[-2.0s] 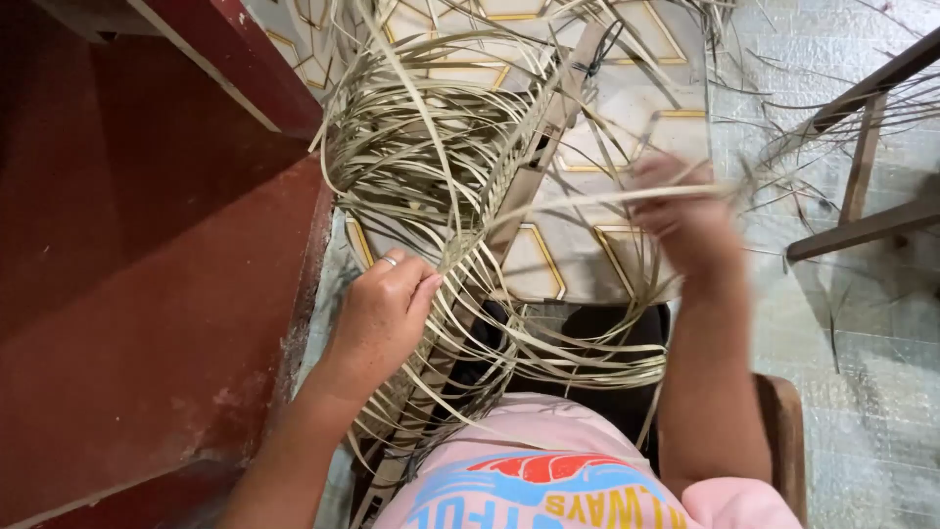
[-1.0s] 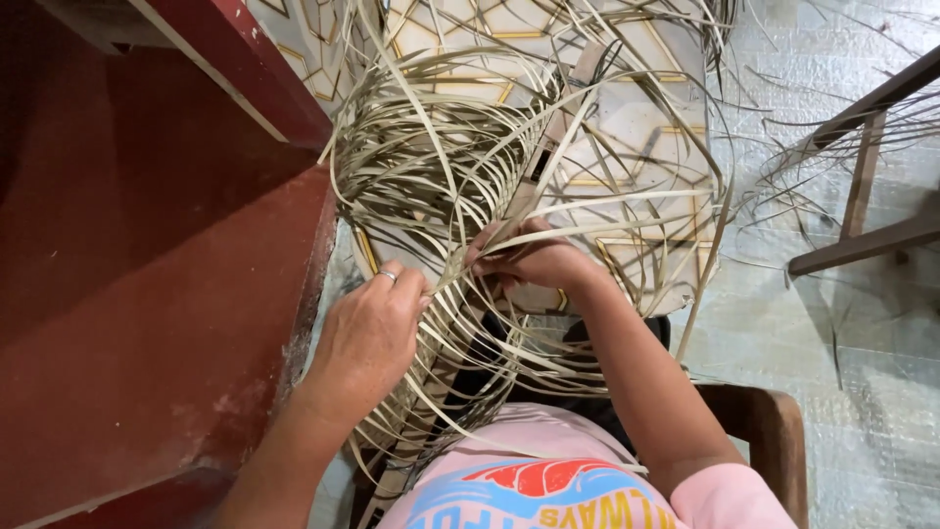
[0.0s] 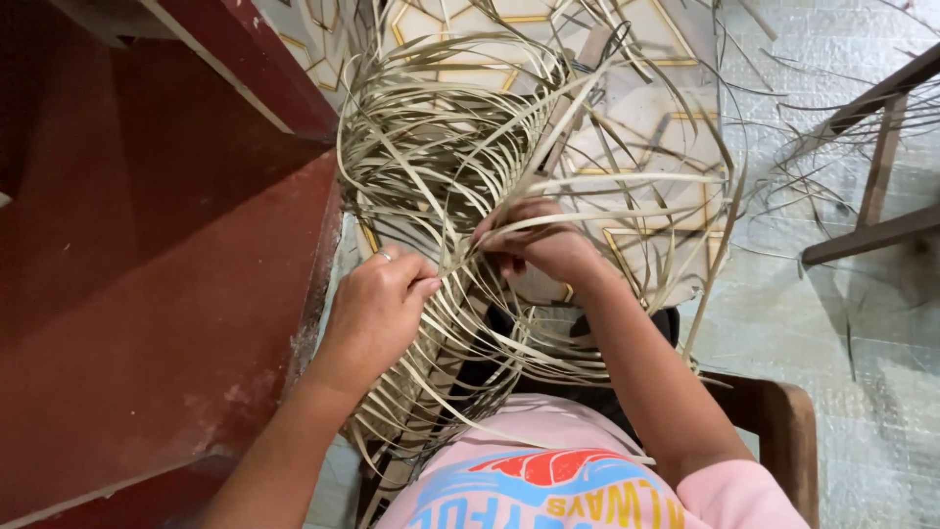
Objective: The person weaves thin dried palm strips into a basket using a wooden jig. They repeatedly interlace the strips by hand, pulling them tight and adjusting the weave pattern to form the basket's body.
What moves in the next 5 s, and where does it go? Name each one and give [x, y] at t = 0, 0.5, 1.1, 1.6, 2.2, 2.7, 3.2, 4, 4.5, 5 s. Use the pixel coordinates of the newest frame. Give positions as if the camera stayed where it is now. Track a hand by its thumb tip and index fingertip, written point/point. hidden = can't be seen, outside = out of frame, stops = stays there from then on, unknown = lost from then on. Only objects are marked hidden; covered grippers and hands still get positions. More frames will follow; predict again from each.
woven dried palm strips: [458, 247] [458, 237] [457, 249] [468, 243] [467, 236] [276, 261] [199, 267] [514, 242] [500, 243] [492, 228]
left hand: [438, 285]/[433, 285] [439, 282]/[445, 285] [448, 285]/[439, 272] [450, 279]/[443, 282] [459, 279]/[464, 269] [285, 341]/[283, 340] unknown
right hand: [476, 246]/[478, 239] [451, 242]/[454, 246] [465, 340]/[453, 332] [458, 310]/[464, 303] [468, 261]/[476, 249] [290, 340]/[287, 320] [229, 381]/[231, 355] [522, 328]/[539, 316] [493, 265]/[489, 265] [479, 264]/[484, 258]

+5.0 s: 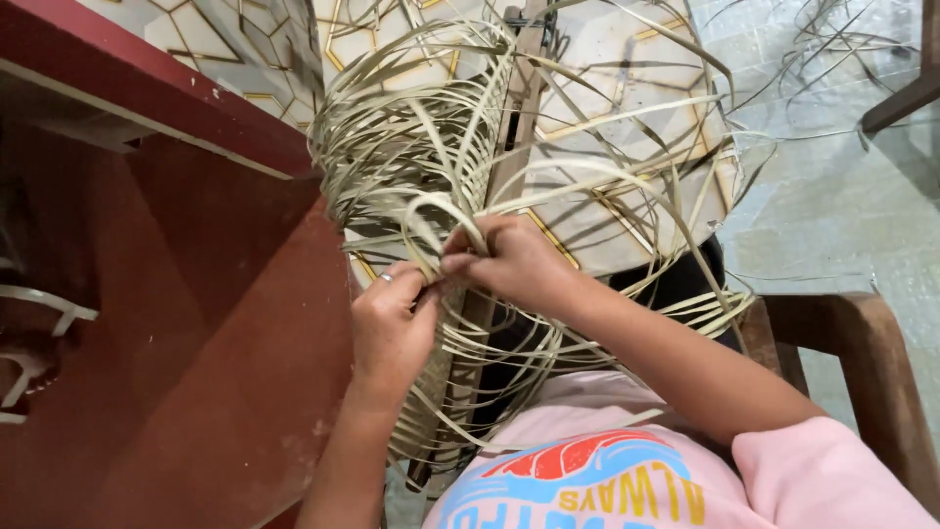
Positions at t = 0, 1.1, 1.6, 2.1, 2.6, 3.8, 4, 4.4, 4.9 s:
woven dried palm strips: [445, 228] [456, 229] [452, 232] [465, 246] [465, 256] [452, 231] [456, 223] [451, 231] [446, 248]
left hand: [441, 286]/[434, 292] [443, 288]/[448, 273] [452, 275]/[445, 273] [450, 276]/[442, 268] [448, 274]/[440, 275] [444, 259]/[439, 261] [452, 251]/[450, 254] [455, 280]/[438, 286] [444, 282]/[446, 297]
right hand: [440, 270]/[447, 261] [459, 265]/[458, 260] [455, 256]/[452, 240] [500, 285]/[482, 261] [473, 319]/[476, 295] [474, 255]/[481, 224] [470, 251]/[468, 241] [465, 271]/[472, 270] [460, 277]/[475, 266]

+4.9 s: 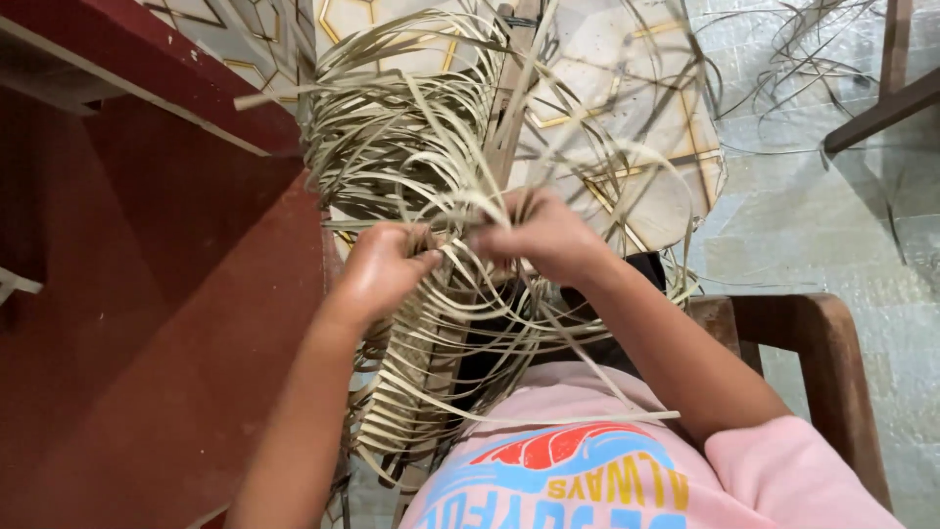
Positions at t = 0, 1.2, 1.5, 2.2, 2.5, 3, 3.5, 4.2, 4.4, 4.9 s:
woven dried palm strips: [445, 223] [444, 229] [441, 225] [454, 228] [451, 221] [447, 224] [449, 227] [447, 236] [441, 246] [428, 254]
left hand: [440, 259]/[440, 274] [437, 257]/[424, 258] [441, 258]/[435, 255] [446, 247]/[442, 246] [444, 246]/[435, 248] [440, 248]/[437, 243] [457, 239]/[446, 252] [343, 117]/[353, 113] [159, 78]/[167, 67] [372, 283]/[380, 279]
right hand: [459, 252]/[474, 243] [468, 263]/[459, 241] [466, 234]/[467, 215] [481, 272]/[482, 265] [468, 238]/[464, 206] [464, 216]/[469, 204] [506, 273]/[524, 234] [538, 284]/[538, 294] [619, 288]/[606, 297] [441, 245]/[409, 195]

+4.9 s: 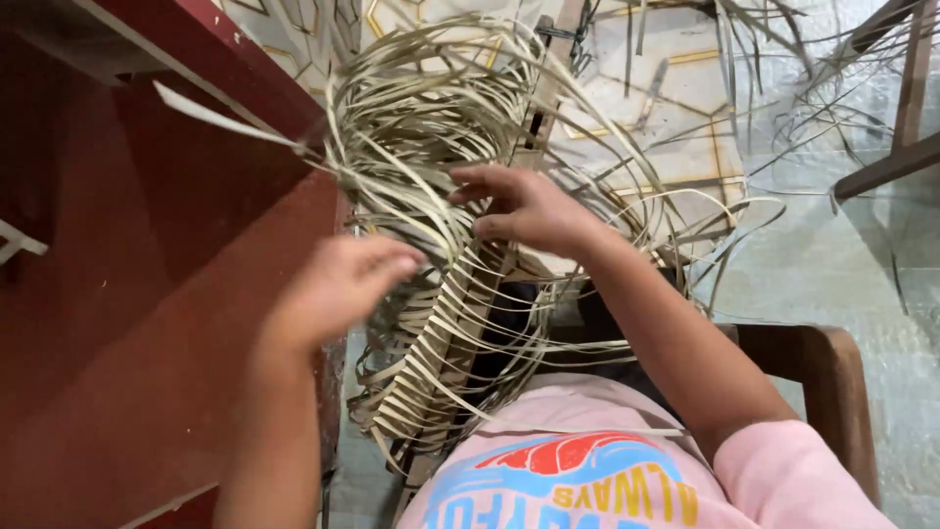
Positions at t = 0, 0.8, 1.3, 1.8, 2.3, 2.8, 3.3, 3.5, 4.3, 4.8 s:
woven dried palm strips: [463, 238] [463, 239] [468, 231] [469, 225] [477, 222] [473, 229] [462, 224] [461, 222] [469, 223] [466, 230]
left hand: [410, 257]/[416, 255] [437, 292]/[429, 297] [415, 256]/[422, 248] [449, 233]/[449, 220] [500, 272]/[513, 247] [410, 257]/[424, 251] [441, 248]/[429, 241] [428, 247]/[433, 233] [508, 317]/[539, 296] [307, 310]/[281, 277]
right hand: [477, 230]/[450, 179] [476, 250]/[466, 242] [507, 203]/[495, 203] [497, 257]/[489, 242] [510, 295]/[501, 280] [497, 231]/[492, 218] [481, 231]/[468, 216] [481, 231]/[473, 223] [766, 269]/[758, 223] [484, 227]/[473, 218]

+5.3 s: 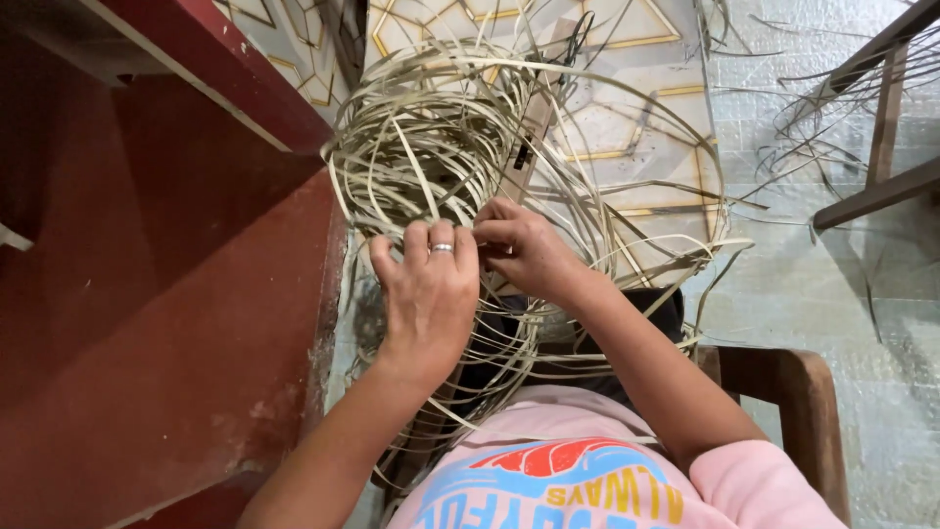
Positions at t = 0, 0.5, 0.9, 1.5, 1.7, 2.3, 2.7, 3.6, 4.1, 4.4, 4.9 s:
woven dried palm strips: [455, 247] [454, 248] [451, 247] [436, 255] [438, 254] [449, 251] [448, 251] [440, 254] [436, 255] [441, 254] [444, 253]
left hand: [450, 247]/[457, 239] [423, 257]/[437, 251] [418, 219]/[422, 235] [415, 285]/[414, 260] [407, 275]/[417, 269] [401, 297]/[407, 298] [428, 298]/[423, 306] [431, 297]/[433, 297] [425, 299]/[426, 295] [426, 300]/[425, 298] [431, 297]/[432, 301]
right hand: [473, 259]/[471, 251] [465, 257]/[469, 249] [470, 251]/[470, 244] [458, 273]/[445, 265] [447, 283]/[439, 276] [492, 230]/[493, 229] [466, 301]/[481, 250] [440, 268]/[437, 258] [459, 238]/[461, 234] [420, 276]/[421, 266] [418, 271]/[427, 262]

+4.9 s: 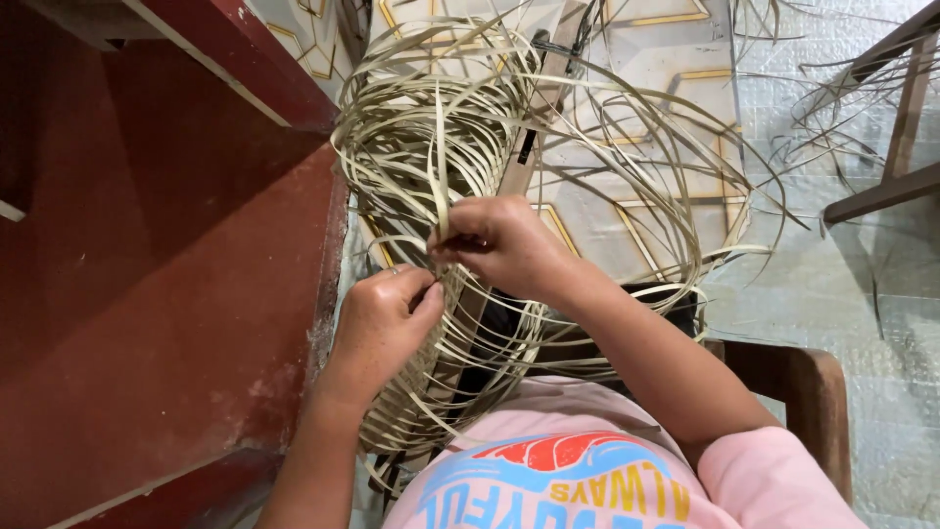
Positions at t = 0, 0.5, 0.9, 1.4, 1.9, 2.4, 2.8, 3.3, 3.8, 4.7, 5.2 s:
left hand: [440, 289]/[441, 292] [441, 282]/[450, 285] [411, 281]/[417, 278] [439, 281]/[435, 282] [432, 283]/[428, 275] [434, 282]/[435, 277] [443, 276]/[441, 269] [446, 271]/[445, 271] [444, 269]/[441, 272] [450, 276]/[448, 278] [449, 264]/[447, 271]
right hand: [429, 262]/[438, 253] [459, 331]/[463, 324] [458, 329]/[459, 316] [495, 256]/[518, 235] [519, 192]/[514, 189] [453, 295]/[455, 291] [468, 247]/[472, 223] [467, 317]/[473, 302] [449, 298]/[455, 290] [469, 284]/[484, 271] [455, 293]/[470, 291]

